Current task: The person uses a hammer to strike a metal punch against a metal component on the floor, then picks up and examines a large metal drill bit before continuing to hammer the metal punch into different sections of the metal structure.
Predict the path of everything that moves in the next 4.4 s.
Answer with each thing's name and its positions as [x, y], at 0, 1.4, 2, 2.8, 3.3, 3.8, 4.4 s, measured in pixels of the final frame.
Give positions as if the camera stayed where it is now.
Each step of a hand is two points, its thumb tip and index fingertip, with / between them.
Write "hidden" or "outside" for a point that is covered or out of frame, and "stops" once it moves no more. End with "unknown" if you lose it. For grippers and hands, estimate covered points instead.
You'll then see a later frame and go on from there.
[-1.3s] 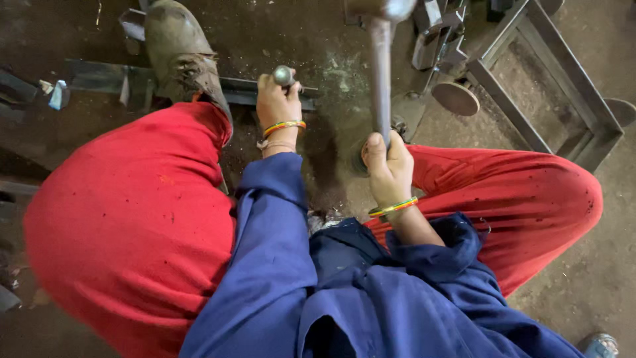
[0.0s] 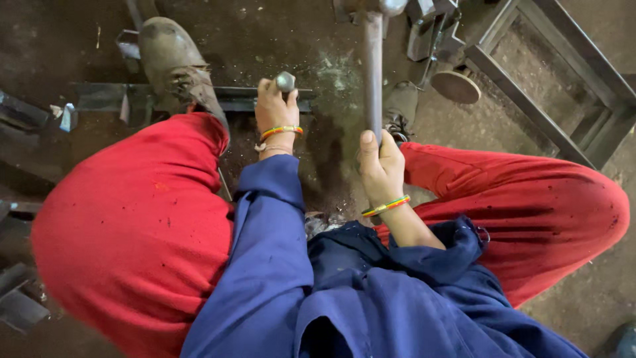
steel hammer: [373, 75] [368, 72] [383, 93] [320, 114] [335, 104] [429, 61] [379, 98]
large drill bit used as a punch: [284, 87] [263, 91] [270, 81] [272, 74] [272, 69] [249, 74] [151, 117]
left hand: [296, 91]/[286, 78] [276, 91]/[267, 81] [279, 84]/[268, 73] [281, 81]/[268, 67] [282, 80]/[272, 68] [258, 74]/[249, 68] [128, 96]/[132, 91]
right hand: [368, 133]/[366, 150] [360, 129]/[356, 142] [361, 151]/[357, 149] [324, 150]/[339, 160] [334, 146]/[346, 158] [414, 116]/[400, 136] [367, 127]/[367, 142]

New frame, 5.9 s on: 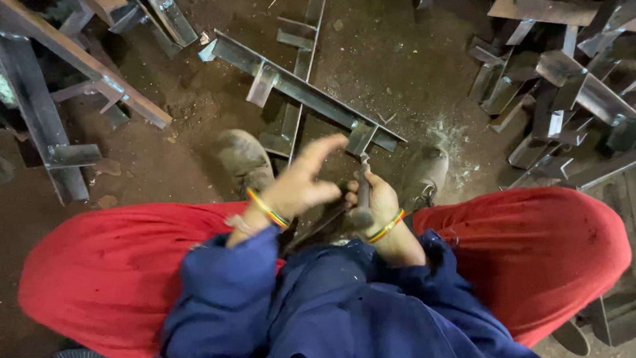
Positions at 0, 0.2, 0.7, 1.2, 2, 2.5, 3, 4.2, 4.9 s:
large drill bit used as a punch: [364, 187] [366, 179] [368, 178] [372, 178] [364, 180] [367, 188] [375, 190] [381, 191] [388, 187]
angle iron bar with two welded tabs: [303, 93] [303, 93] [311, 77] [311, 75] [307, 101] [309, 97] [316, 89] [321, 97] [321, 106]
left hand: [333, 191]/[341, 142] [251, 96]/[237, 89] [240, 20]/[244, 26] [224, 61]/[226, 77] [231, 74]/[240, 97] [258, 74]/[252, 104] [314, 68]/[259, 51] [368, 132]/[382, 101] [377, 129]/[397, 117]
right hand: [367, 171]/[357, 175] [366, 171]/[359, 169] [363, 173]/[358, 171] [365, 178]/[361, 176] [357, 184]/[355, 179] [361, 190]/[359, 184] [366, 192]/[364, 186] [373, 195]/[373, 187] [378, 191]/[377, 182]

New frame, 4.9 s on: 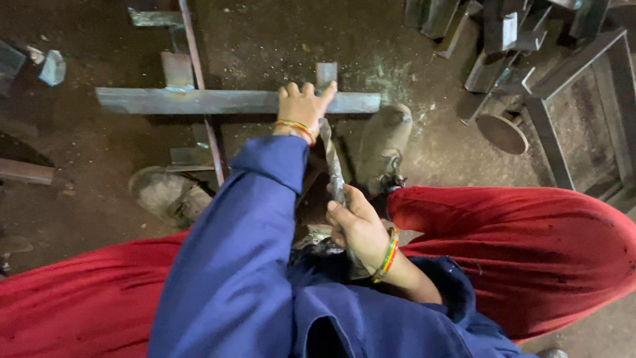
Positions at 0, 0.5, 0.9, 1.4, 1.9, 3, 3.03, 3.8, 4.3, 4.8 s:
steel hammer: [304, 189] [304, 189] [303, 189] [303, 188] [302, 188] [337, 156] [339, 157] outside outside [368, 167]
large drill bit used as a punch: [339, 192] [351, 187] [346, 176] [228, 148] [98, 291] [184, 237] [185, 231] [300, 98] [305, 101] [299, 105]
angle iron bar with two welded tabs: [238, 101] [251, 115] [261, 106] stops
left hand: [313, 107]/[332, 85] [319, 123]/[332, 94] [341, 180]/[361, 160] [222, 150]/[234, 156] outside/[21, 285] [152, 234]/[156, 209] [166, 226]/[166, 202] [298, 88]/[292, 84] [306, 99]/[298, 93] [306, 102]/[296, 93]
right hand: [329, 203]/[327, 187] [343, 190]/[341, 179] [331, 196]/[328, 187] [312, 179]/[307, 177] [303, 197]/[311, 194] [323, 162]/[323, 169] [326, 161]/[327, 168] outside outside [370, 206]/[380, 187]

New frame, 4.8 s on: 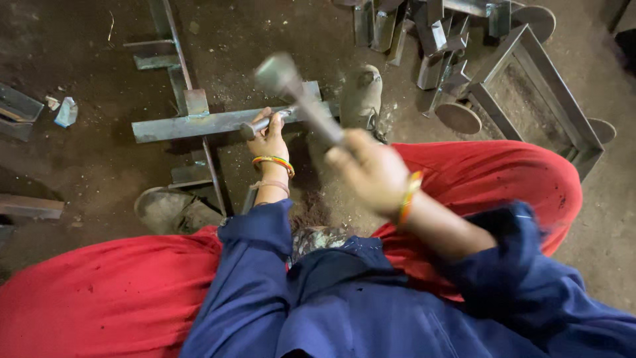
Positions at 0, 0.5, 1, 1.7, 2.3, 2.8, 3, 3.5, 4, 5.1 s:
steel hammer: [323, 124] [280, 159] [271, 182] [275, 194] [275, 186] [283, 177] [273, 180] [273, 164] [273, 176] [304, 144]
large drill bit used as a punch: [271, 120] [291, 118] [289, 110] [280, 112] [273, 115] [266, 110] [271, 107] [286, 111] [280, 108] [287, 108]
left hand: [276, 117]/[267, 111] [296, 121]/[288, 115] [285, 120]/[278, 114] [282, 117]/[278, 112] [266, 115]/[263, 112] [262, 110]/[259, 105] [267, 105]/[266, 101] [285, 116]/[282, 108] [279, 109]/[277, 101] [289, 112]/[288, 107]
right hand: [330, 154]/[336, 141] [288, 172]/[305, 166] [282, 202]/[288, 183] [287, 207]/[294, 187] [285, 203]/[296, 187] [288, 194]/[305, 183] [282, 199]/[296, 183] [289, 183]/[300, 168] [289, 194]/[301, 174] [302, 161]/[322, 156]

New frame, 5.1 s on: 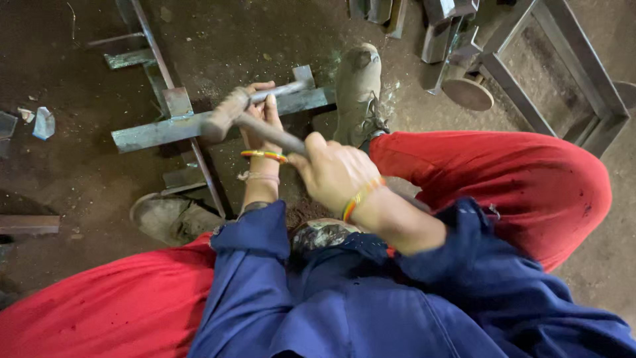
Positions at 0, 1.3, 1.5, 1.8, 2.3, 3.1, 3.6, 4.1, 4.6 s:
steel hammer: [288, 142] [268, 182] [264, 182] [273, 180] [264, 185] [307, 102] [319, 103] [389, 130] [383, 132]
large drill bit used as a punch: [270, 92] [252, 99] [253, 93] [261, 100] [270, 111] [227, 119] [210, 106] [214, 98] [205, 96]
left hand: [273, 96]/[271, 90] [247, 100]/[236, 94] [254, 97]/[244, 90] [262, 102]/[253, 96] [266, 114]/[259, 108] [244, 123]/[248, 107] [245, 108]/[246, 97] [246, 96]/[250, 80] [228, 94]/[230, 77]
right hand: [287, 162]/[309, 154] [275, 202]/[296, 188] [274, 199]/[296, 185] [276, 198]/[294, 183] [272, 204]/[290, 189] [313, 106]/[310, 132] [325, 88]/[314, 117] [396, 67]/[380, 98] [390, 68]/[374, 99]

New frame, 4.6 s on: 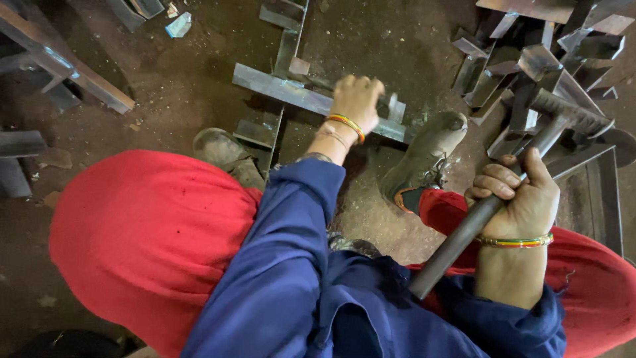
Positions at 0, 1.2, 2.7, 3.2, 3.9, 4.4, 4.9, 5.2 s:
steel hammer: [502, 191] [496, 188] [500, 199] [410, 197] [448, 188] [458, 182] [444, 185] [438, 185]
large drill bit used as a punch: [350, 92] [347, 95] [343, 116] [345, 100] [344, 101] [348, 101] [351, 102] [341, 104]
left hand: [368, 100]/[378, 89] [378, 110]/[387, 102] [371, 148]/[379, 141] [379, 115]/[388, 111] [377, 116]/[386, 109] [379, 118]/[387, 109] [381, 122]/[390, 112] [374, 125]/[382, 117]
right hand: [536, 148]/[516, 163] [525, 149]/[504, 163] [529, 159]/[509, 175] [418, 168]/[410, 187] [481, 166]/[460, 173] [496, 159]/[475, 168] [460, 158]/[446, 176] [473, 159]/[454, 171]

